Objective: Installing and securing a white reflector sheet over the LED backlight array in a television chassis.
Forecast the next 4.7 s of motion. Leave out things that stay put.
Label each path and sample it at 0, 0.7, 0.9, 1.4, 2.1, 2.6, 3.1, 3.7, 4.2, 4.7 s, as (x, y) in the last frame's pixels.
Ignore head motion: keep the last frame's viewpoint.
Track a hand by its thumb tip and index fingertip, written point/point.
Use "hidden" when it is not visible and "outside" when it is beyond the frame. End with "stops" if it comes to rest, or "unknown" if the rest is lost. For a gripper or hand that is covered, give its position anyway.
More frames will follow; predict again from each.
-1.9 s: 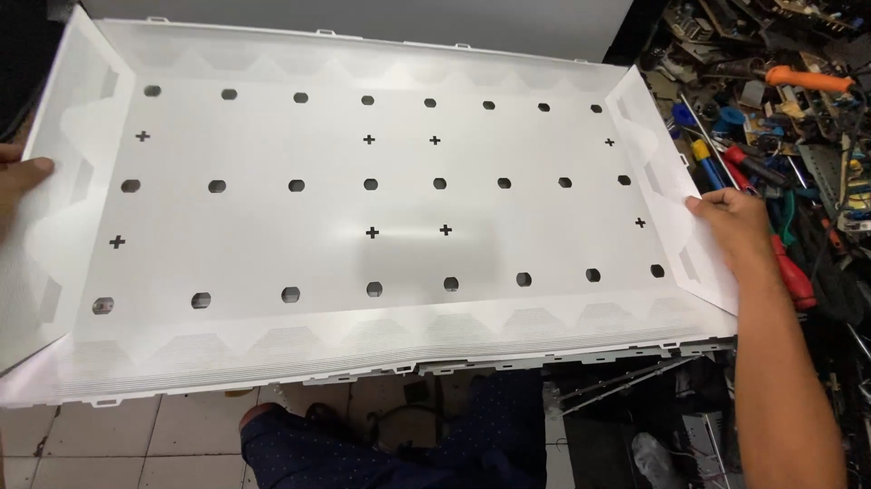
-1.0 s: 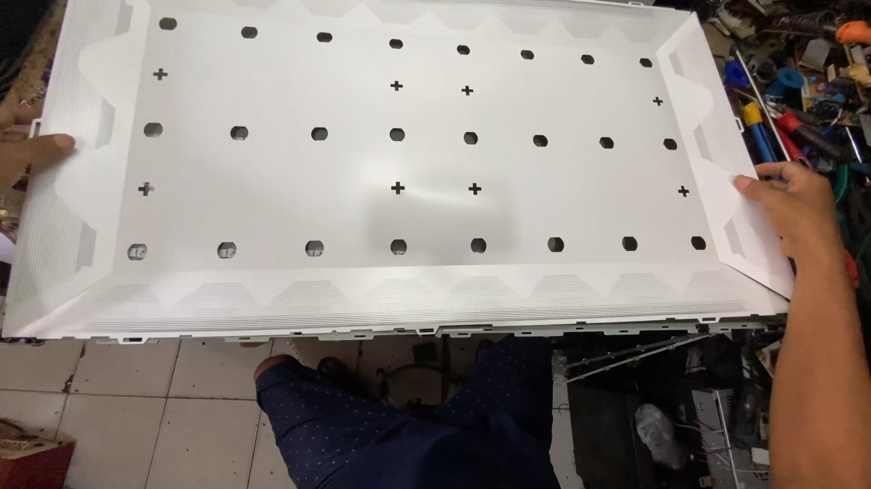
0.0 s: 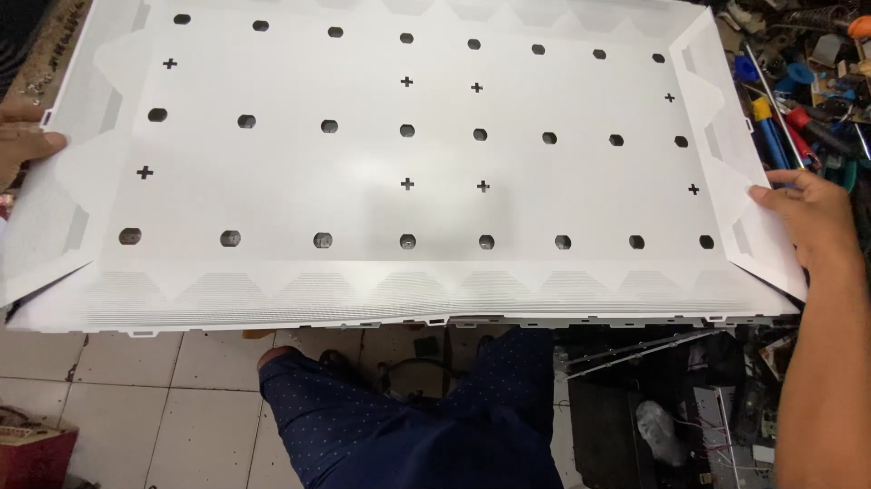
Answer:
white perforated reflector sheet: (444, 133) (442, 145) stops
left hand: (66, 136)/(43, 109) (65, 140)/(35, 108) (72, 145)/(51, 117) (80, 153)/(48, 125) (74, 169)/(45, 137) (91, 194)/(25, 140) (371, 355)/(378, 311) (427, 338)/(431, 321) (437, 346)/(441, 318) (393, 323)/(416, 279)
right hand: (749, 188)/(761, 180) (757, 194)/(773, 184) (754, 199)/(769, 188) (749, 204)/(763, 194) (754, 209)/(772, 196) (762, 233)/(785, 211) (818, 268)/(828, 242) (799, 283)/(814, 266) (785, 294)/(812, 271) (579, 353)/(584, 296)

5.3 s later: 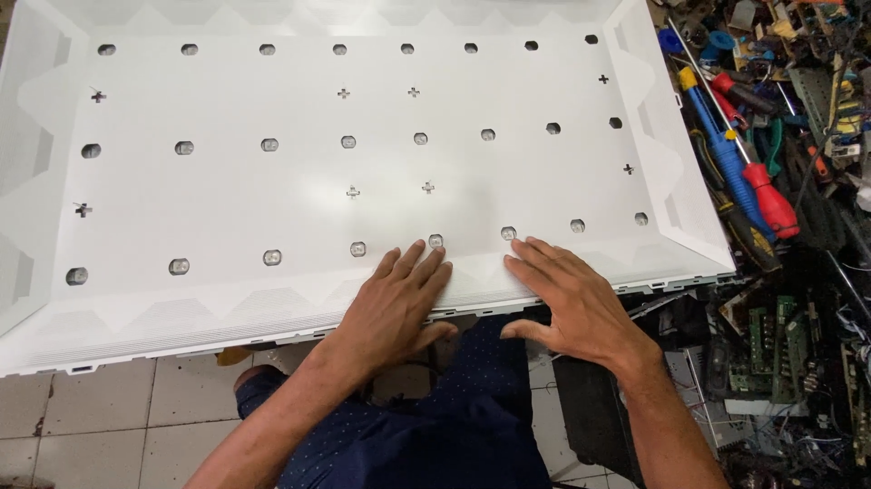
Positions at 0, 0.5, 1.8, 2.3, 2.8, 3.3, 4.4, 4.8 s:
left hand: (461, 332)/(452, 267) (460, 319)/(463, 293) (480, 327)/(485, 299) (498, 331)/(510, 274) (503, 317)/(518, 266) (503, 317)/(519, 268) (517, 323)/(519, 268) (598, 316)/(570, 253)
right hand: (498, 332)/(500, 258) (529, 308)/(526, 285) (713, 247)/(732, 232) (607, 260)/(586, 239) (591, 249)/(577, 242) (578, 215)/(581, 218) (583, 233)/(602, 237) (597, 236)/(593, 249)

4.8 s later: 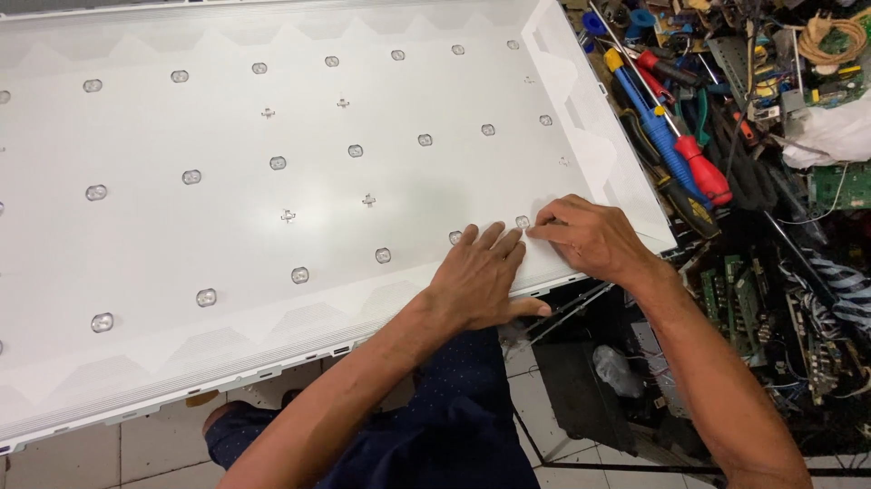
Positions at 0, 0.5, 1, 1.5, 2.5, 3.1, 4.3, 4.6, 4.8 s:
left hand: (552, 310)/(520, 249) (541, 320)/(517, 253) (548, 317)/(519, 251) (543, 317)/(520, 252) (536, 318)/(521, 252) (552, 314)/(519, 253) (558, 232)/(571, 222) (556, 226)/(576, 219) (578, 288)/(563, 243)
right hand: (542, 229)/(541, 243) (545, 231)/(542, 243) (588, 195)/(590, 199) (590, 193)/(594, 196) (592, 210)/(602, 215) (600, 222)/(599, 232) (601, 221)/(591, 229) (599, 221)/(599, 228) (591, 208)/(599, 212)

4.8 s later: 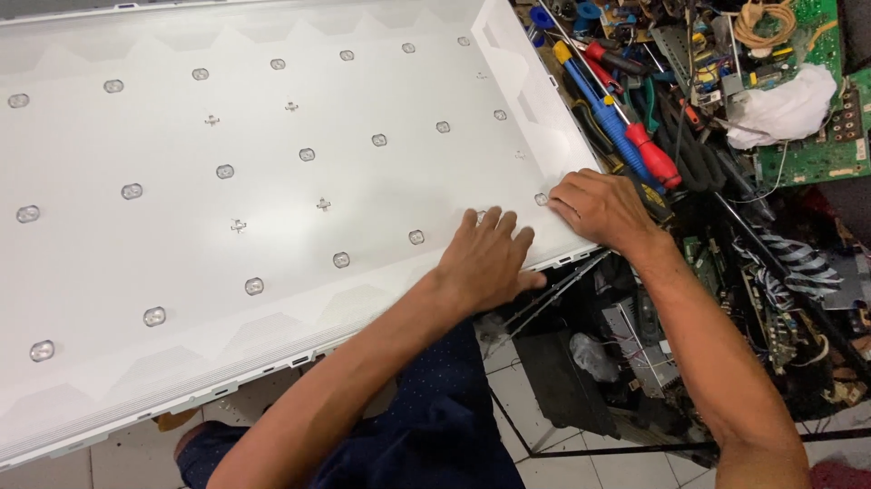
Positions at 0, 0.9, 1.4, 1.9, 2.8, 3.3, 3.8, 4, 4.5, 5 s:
left hand: (541, 280)/(524, 236) (471, 331)/(477, 281) (434, 334)/(434, 282) (430, 337)/(433, 281) (435, 343)/(414, 271) (383, 364)/(352, 293) (381, 352)/(347, 289) (379, 348)/(351, 289) (366, 359)/(342, 292) (308, 393)/(267, 322)
right hand: (549, 199)/(557, 203) (535, 206)/(542, 208) (485, 221)/(485, 220) (467, 231)/(472, 229) (430, 238)/(434, 235) (359, 247)/(376, 245) (339, 252)/(355, 246) (336, 250)/(350, 244) (345, 266)/(363, 258) (304, 272)/(321, 265)

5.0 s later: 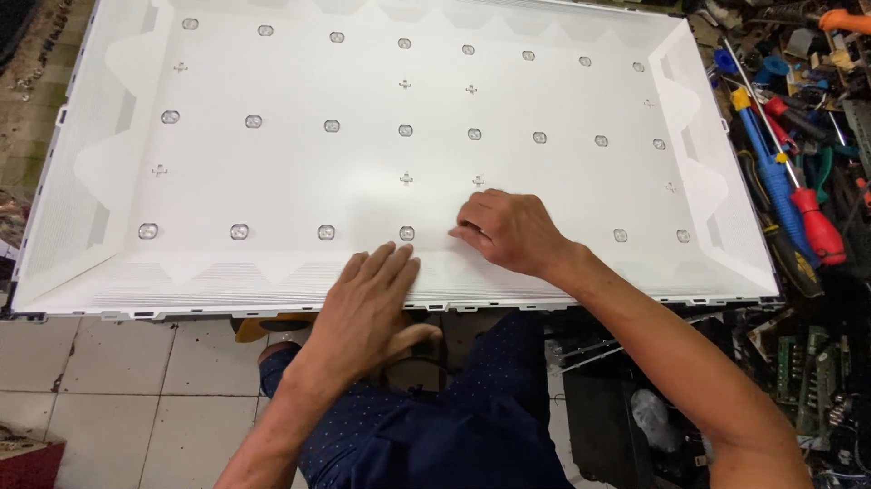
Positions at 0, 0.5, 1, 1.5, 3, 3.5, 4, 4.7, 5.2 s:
left hand: (434, 334)/(418, 262) (416, 313)/(409, 257) (406, 310)/(410, 261) (400, 311)/(410, 264) (373, 315)/(389, 262) (380, 317)/(393, 261) (388, 332)/(386, 266) (322, 315)/(328, 261) (317, 315)/(328, 262)
right hand: (455, 230)/(469, 229) (406, 215)/(430, 218) (405, 218)/(427, 221) (416, 233)/(430, 230) (403, 222)/(412, 222) (411, 223)/(421, 223) (409, 216)/(421, 216) (328, 220)/(347, 218) (334, 221)/(345, 216)

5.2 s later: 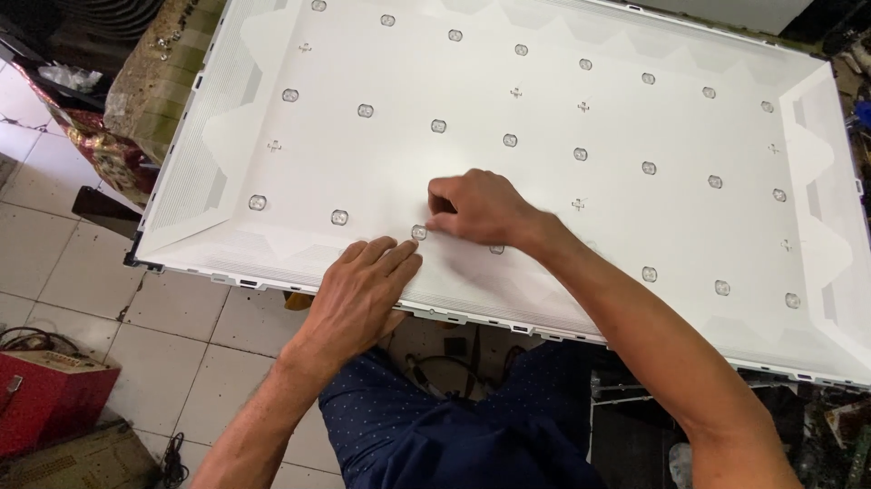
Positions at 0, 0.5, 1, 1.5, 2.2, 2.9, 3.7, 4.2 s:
left hand: (396, 311)/(418, 261) (399, 309)/(415, 264) (366, 311)/(350, 246) (349, 307)/(345, 248) (347, 303)/(341, 253) (281, 253)/(259, 227) (259, 168)/(265, 162) (286, 92)/(291, 88)
right hand: (430, 222)/(440, 218) (420, 245)/(424, 235) (346, 198)/(367, 200) (344, 201)/(364, 204) (342, 227)/(338, 213) (262, 186)/(286, 189) (389, 142)/(388, 130) (387, 168)/(387, 149)

